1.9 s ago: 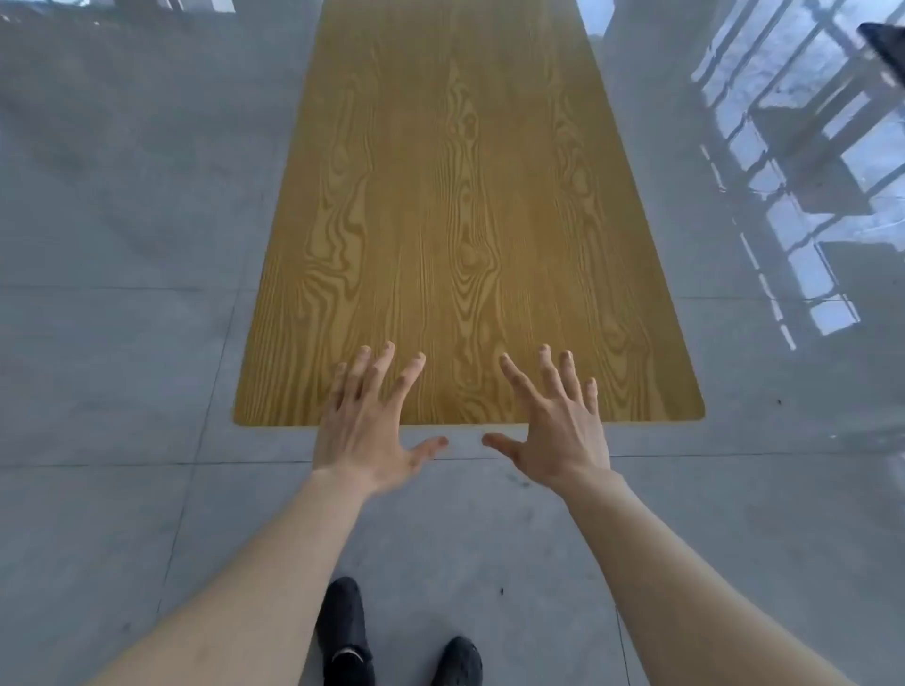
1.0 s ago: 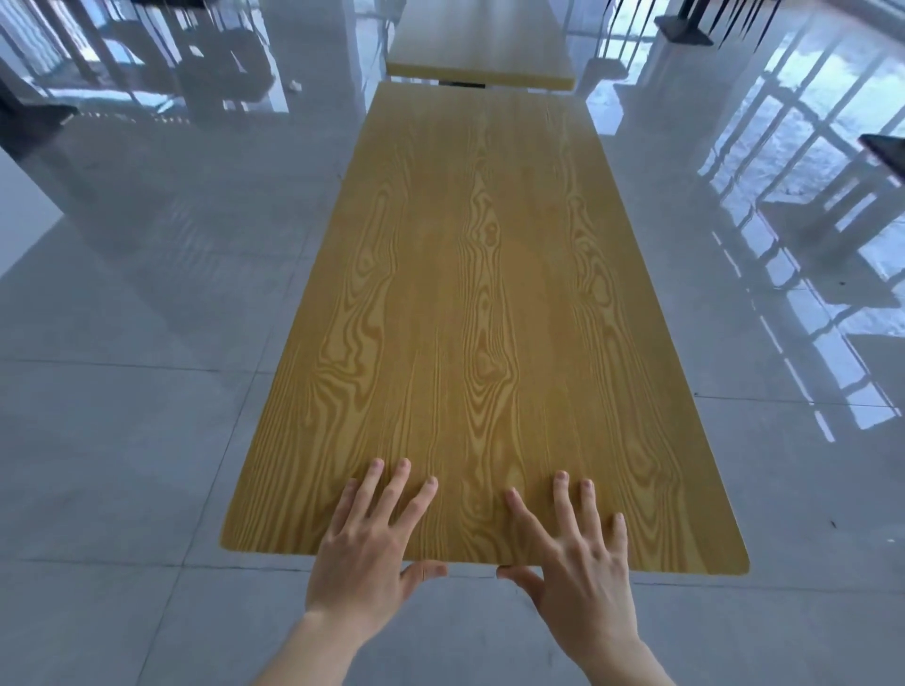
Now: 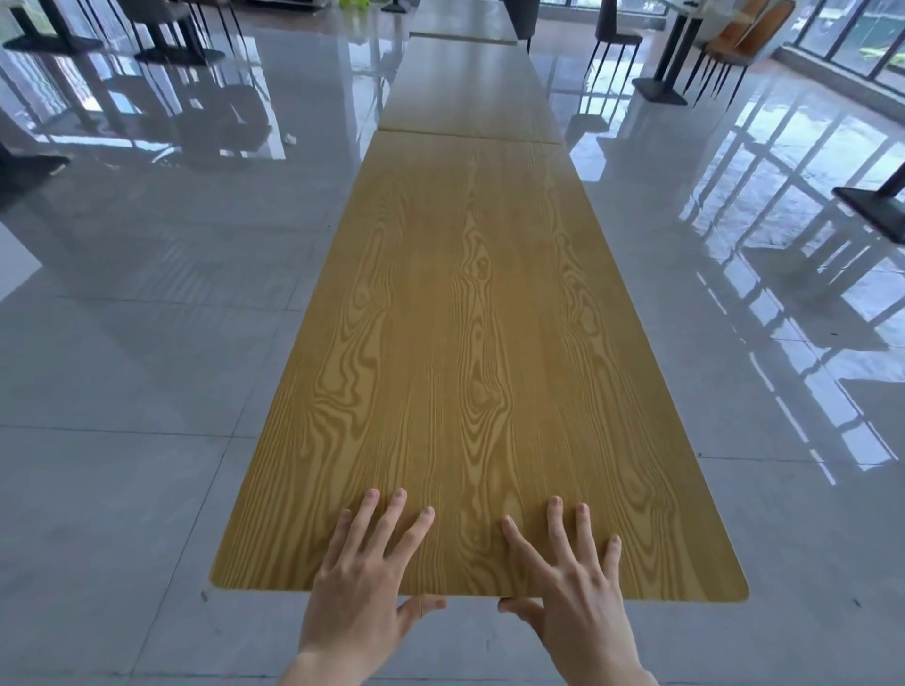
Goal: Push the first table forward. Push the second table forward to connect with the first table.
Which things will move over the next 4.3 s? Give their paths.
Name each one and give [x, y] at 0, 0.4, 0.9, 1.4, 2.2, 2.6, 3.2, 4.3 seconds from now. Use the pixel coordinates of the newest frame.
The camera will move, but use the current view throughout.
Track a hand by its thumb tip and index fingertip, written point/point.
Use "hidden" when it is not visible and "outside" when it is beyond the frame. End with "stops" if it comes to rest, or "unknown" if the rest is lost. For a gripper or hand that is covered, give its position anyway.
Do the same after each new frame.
wooden table with black base: [477, 314] [480, 314] [526, 308] stops
left hand: [446, 597]/[421, 523] [445, 596]/[423, 517] [443, 585]/[424, 482] [114, 306]/[148, 232] [176, 14]/outside outside outside outside
right hand: [505, 650]/[513, 538] [506, 637]/[514, 533] [429, 602]/[478, 503] [174, 328]/[274, 268] [206, 35]/[257, 21] outside outside outside

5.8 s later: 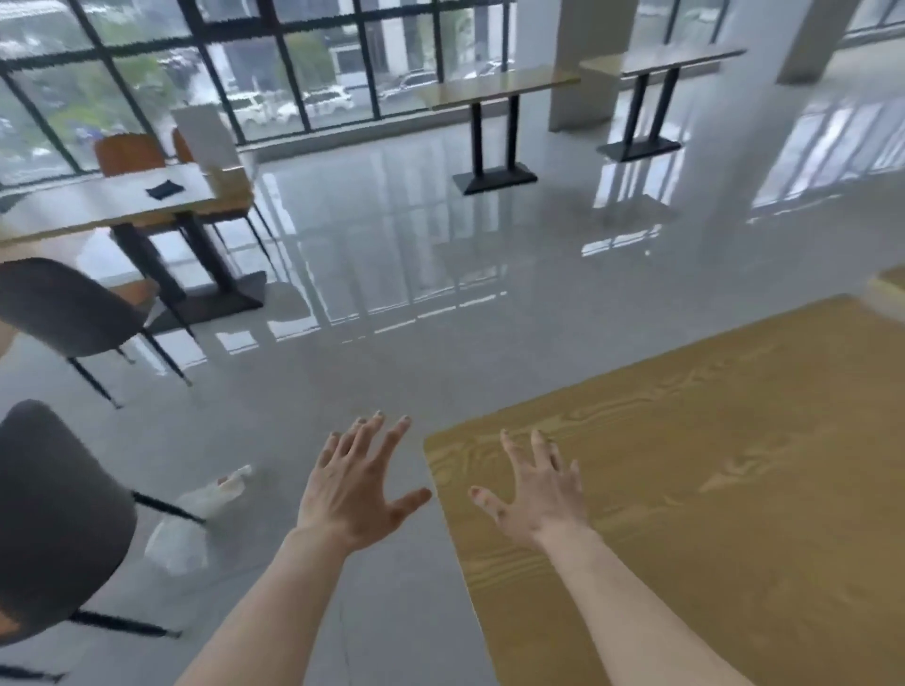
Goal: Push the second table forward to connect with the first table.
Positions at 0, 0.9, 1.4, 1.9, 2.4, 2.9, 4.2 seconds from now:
wooden table with black base: [707, 502] [707, 502] [707, 502] [702, 496] [721, 492] [753, 479] [749, 438]
left hand: [430, 486]/[406, 410] [429, 607]/[484, 531] [461, 599]/[511, 548] [470, 592]/[514, 550] [487, 587]/[530, 545] [521, 567]/[561, 529] [563, 577]/[610, 524]
right hand: [474, 485]/[510, 427] [463, 674]/outside [477, 658]/[550, 666] [495, 653]/[553, 670] [512, 646]/[567, 668] [549, 621]/[604, 640] [578, 630]/[659, 640]

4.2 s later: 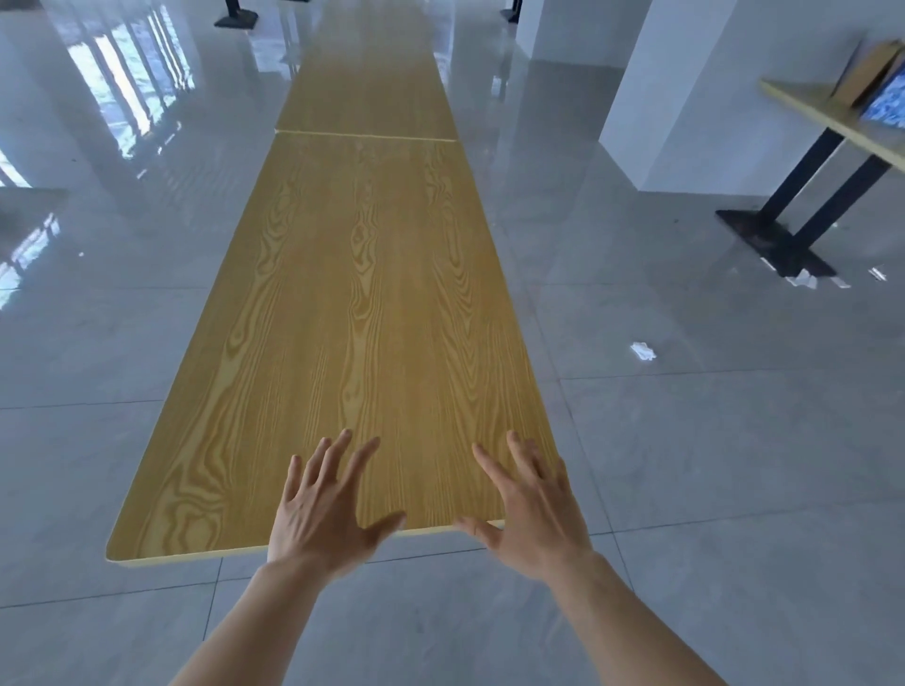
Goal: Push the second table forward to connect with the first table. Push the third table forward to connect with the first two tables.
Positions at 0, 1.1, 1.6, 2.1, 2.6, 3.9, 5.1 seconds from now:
wooden table with black base: [356, 304] [356, 304] [356, 304] [356, 304] [356, 304] [373, 235] [415, 168]
left hand: [406, 508]/[371, 428] [615, 150]/[560, 124] [573, 108]/[532, 86] [538, 102]/[497, 100] [489, 146]/[457, 149] [471, 157]/[445, 164] [476, 147]/[446, 151]
right hand: [456, 514]/[479, 437] [637, 166]/[627, 121] [589, 99]/[573, 66] [538, 115]/[511, 91] [487, 149]/[459, 135] [471, 170]/[445, 162] [471, 152]/[448, 146]

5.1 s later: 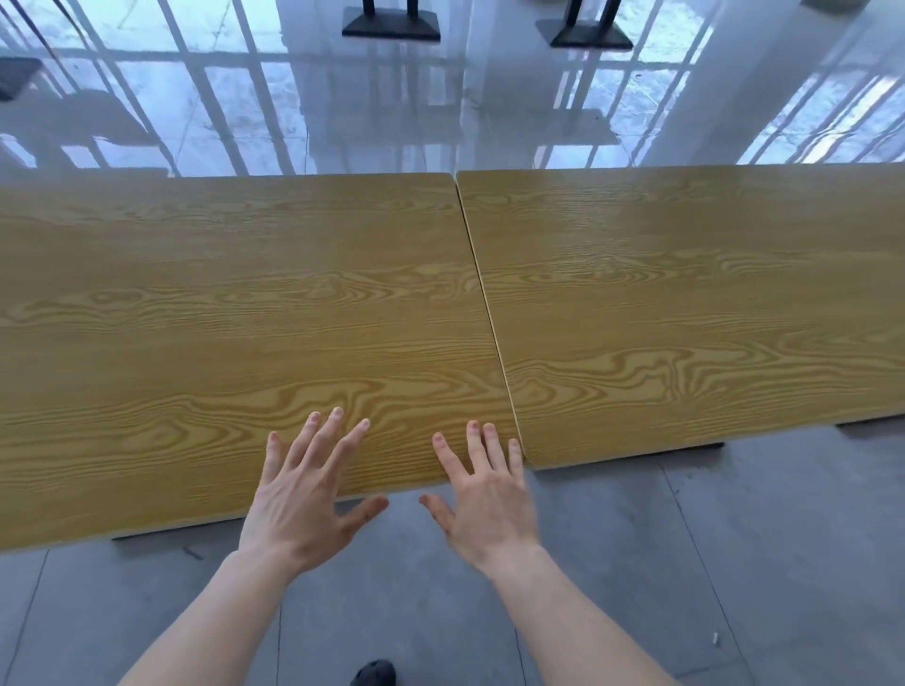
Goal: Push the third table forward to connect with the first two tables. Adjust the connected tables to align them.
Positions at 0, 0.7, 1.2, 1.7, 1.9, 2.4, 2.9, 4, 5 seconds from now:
left hand: [384, 494]/[361, 416] [503, 394]/[471, 279] outside outside outside outside outside outside outside
right hand: [423, 489]/[440, 427] [555, 393]/[610, 310] outside outside outside outside outside outside outside

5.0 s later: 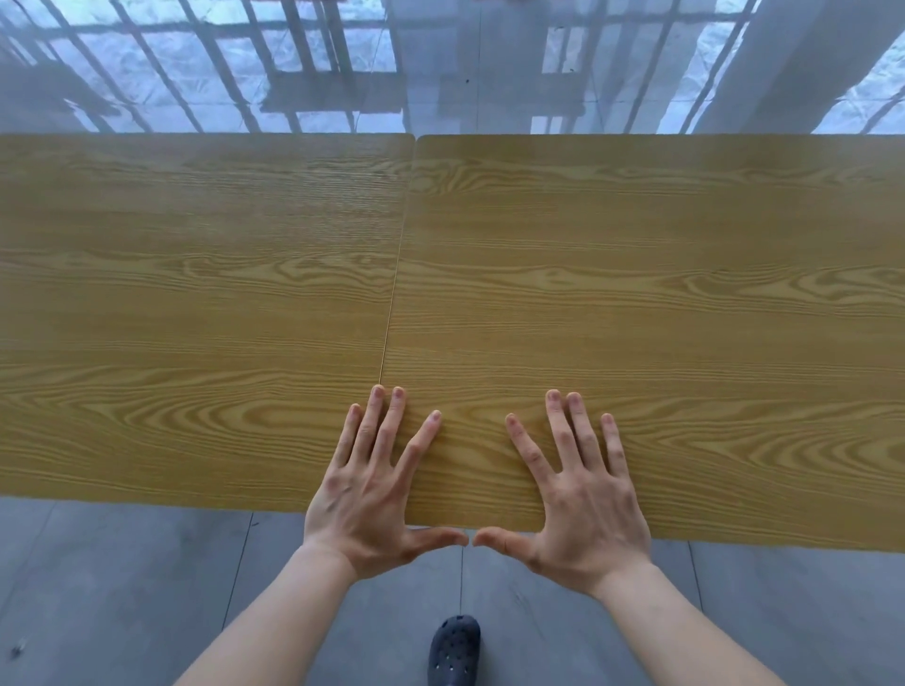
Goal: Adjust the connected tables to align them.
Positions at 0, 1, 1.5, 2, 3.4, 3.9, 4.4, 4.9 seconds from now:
wooden table with black base: [658, 332] [675, 332] [694, 327] [694, 327] [664, 287] stops
left hand: [469, 538]/[432, 414] [473, 529]/[434, 407] [457, 486]/[436, 406] [446, 254]/[423, 193] [476, 138]/[468, 120] [475, 134]/[451, 148] [472, 134]/[443, 149] [469, 124]/[443, 145]
right hand: [475, 531]/[515, 416] [477, 534]/[518, 412] [474, 496]/[509, 412] [452, 261]/[496, 199] [479, 126]/[503, 121] [478, 130]/[499, 114] [475, 132]/[499, 147] [471, 115]/[496, 131]

